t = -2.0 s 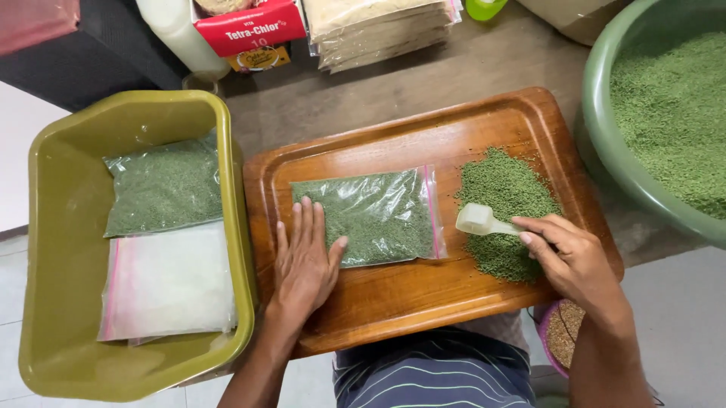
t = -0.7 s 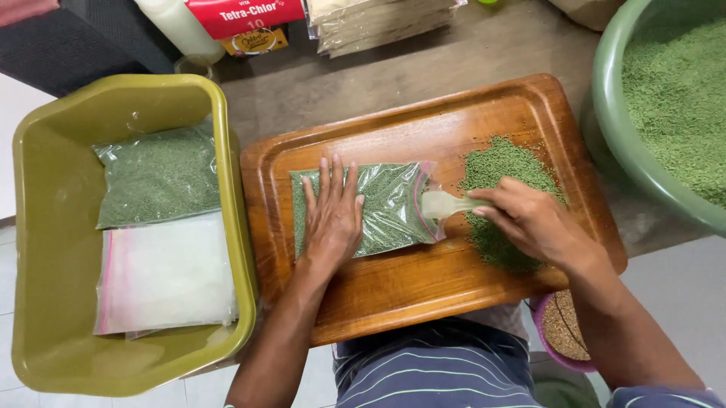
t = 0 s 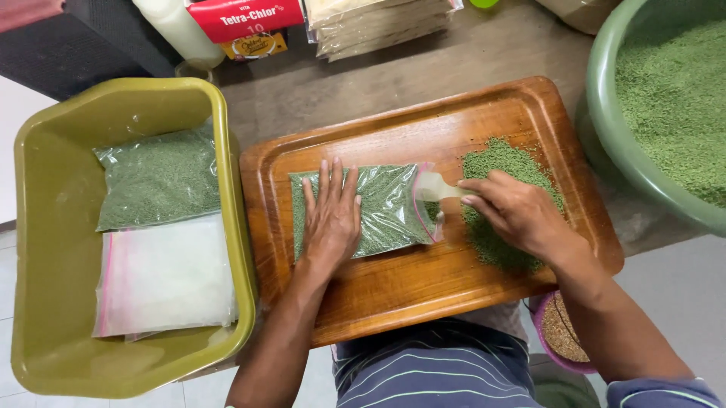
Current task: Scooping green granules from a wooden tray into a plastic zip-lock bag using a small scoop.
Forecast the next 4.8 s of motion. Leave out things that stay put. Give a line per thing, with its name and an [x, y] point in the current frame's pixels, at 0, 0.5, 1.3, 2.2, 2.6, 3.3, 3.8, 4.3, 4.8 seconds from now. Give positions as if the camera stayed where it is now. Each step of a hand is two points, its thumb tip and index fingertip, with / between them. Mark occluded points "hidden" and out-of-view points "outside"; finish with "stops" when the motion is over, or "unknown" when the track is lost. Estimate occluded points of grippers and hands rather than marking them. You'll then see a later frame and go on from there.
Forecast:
small translucent plastic scoop: [438, 188] [443, 198] [442, 220] [445, 215] [452, 207] [448, 198] [453, 197] [446, 186] [459, 186]
right hand: [468, 199]/[463, 186] [475, 206]/[467, 195] [477, 218]/[465, 205] [478, 213]/[470, 202] [484, 210]/[474, 199] [477, 204]/[469, 192] [484, 203]/[475, 190] [473, 195]/[469, 181] [489, 200]/[483, 181]

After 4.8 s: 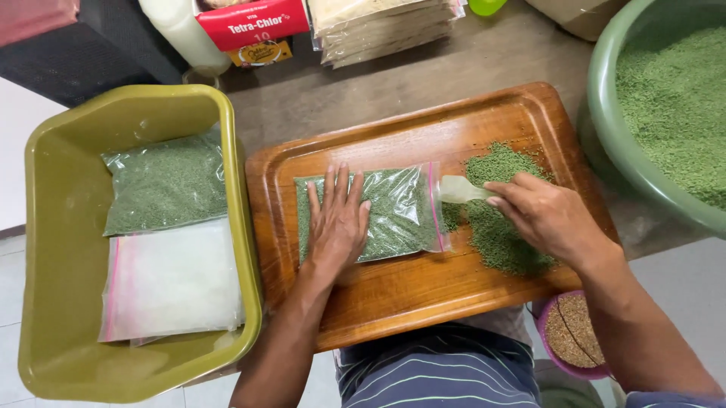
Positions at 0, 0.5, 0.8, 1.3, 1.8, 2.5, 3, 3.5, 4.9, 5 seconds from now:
small translucent plastic scoop: [463, 190] [458, 197] [456, 196] [465, 198] [458, 211] [460, 207] [464, 201] [461, 194] [469, 175] [462, 177]
right hand: [493, 204]/[486, 185] [486, 204]/[480, 193] [481, 204]/[477, 192] [497, 205]/[487, 187] [485, 215]/[471, 201] [489, 207]/[475, 194] [494, 202]/[481, 188] [492, 198]/[479, 182] [499, 184]/[491, 166] [491, 185]/[484, 168]

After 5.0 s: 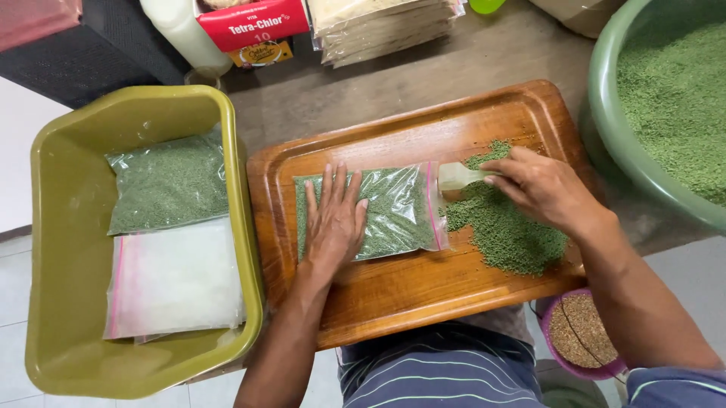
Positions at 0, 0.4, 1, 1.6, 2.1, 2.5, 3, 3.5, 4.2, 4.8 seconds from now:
small translucent plastic scoop: [462, 176] [499, 180] [463, 201] [536, 206] [470, 213] [496, 214] [493, 226] [473, 224] [458, 211] [475, 195]
right hand: [490, 184]/[483, 166] [528, 193]/[523, 174] [496, 211]/[488, 193] [575, 224]/[564, 202] [502, 224]/[492, 203] [529, 226]/[522, 206] [533, 240]/[519, 218] [505, 234]/[495, 214] [490, 221]/[482, 201] [508, 203]/[498, 184]

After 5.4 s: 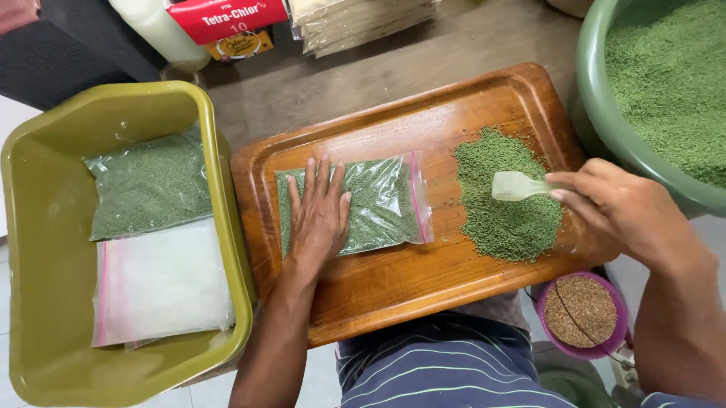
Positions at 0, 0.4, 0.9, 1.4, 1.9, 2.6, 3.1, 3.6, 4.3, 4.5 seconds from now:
small translucent plastic scoop: [518, 186] [464, 200] [468, 149] [523, 174] [482, 126] [546, 178] [526, 189] [500, 196] stops
left hand: [347, 195]/[341, 163] [347, 195]/[341, 163] [348, 195]/[341, 163] [348, 195]/[341, 163] [349, 194]/[341, 162] [349, 196]/[339, 163] [348, 246]/[309, 207] [349, 240]/[319, 199] [376, 258]/[343, 211] [370, 248]/[332, 203]
right hand: [559, 202]/[548, 179] [497, 207]/[486, 188] [497, 164]/[487, 145] [553, 205]/[546, 182] [501, 144]/[501, 131] [575, 210]/[575, 184] [559, 218]/[556, 197] [536, 223]/[532, 203] [536, 231]/[530, 210] [536, 231]/[531, 208]

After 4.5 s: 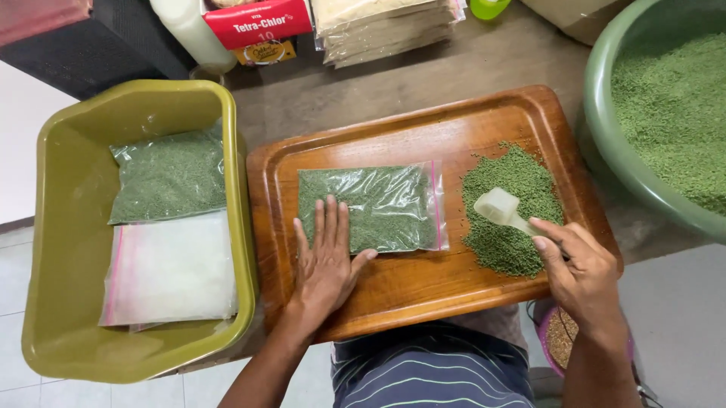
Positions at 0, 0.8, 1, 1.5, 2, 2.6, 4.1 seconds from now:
small translucent plastic scoop: [505, 212] [505, 208] [499, 209] [496, 203] [490, 197] [473, 191] [465, 218]
left hand: [374, 250]/[341, 203] [389, 231]/[363, 185] [384, 215]/[364, 178] [399, 205]/[381, 166] [394, 194]/[396, 164] [387, 193]/[397, 167] [430, 262]/[420, 183]
right hand: [538, 242]/[534, 220] [539, 238]/[533, 217] [533, 239]/[528, 217] [528, 228]/[524, 203] [517, 217]/[518, 194] [505, 204]/[499, 184] [497, 237]/[488, 214]

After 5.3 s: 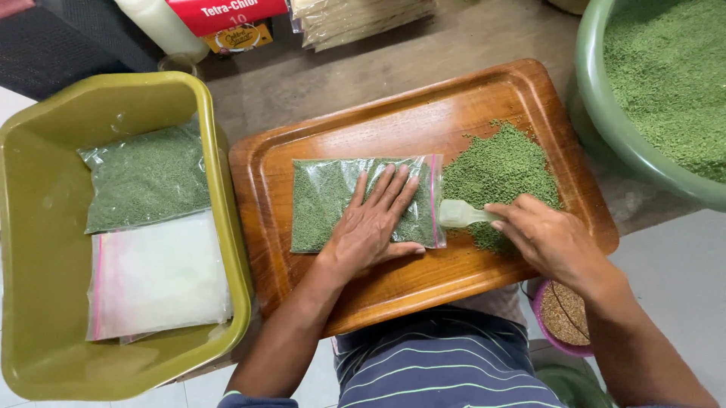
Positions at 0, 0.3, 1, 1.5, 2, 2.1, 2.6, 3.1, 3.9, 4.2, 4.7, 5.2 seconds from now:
small translucent plastic scoop: [464, 214] [468, 212] [459, 202] [470, 189] [456, 185] [467, 181] [456, 178] [460, 193] [472, 194] [462, 164] [501, 175] [487, 152]
zip-lock bag of green granules: [368, 204] [368, 204] [367, 203] [366, 203] [364, 202] [366, 203] [366, 202] [365, 201] [366, 203] [356, 199] stops
right hand: [499, 230]/[489, 210] [504, 228]/[493, 206] [493, 214]/[481, 192] [505, 200]/[493, 176] [489, 195]/[478, 172] [501, 192]/[490, 171] [487, 191]/[477, 169] [492, 204]/[483, 182] [504, 204]/[492, 183] [493, 177]/[485, 157] [536, 193]/[530, 166] [521, 165]/[515, 148]

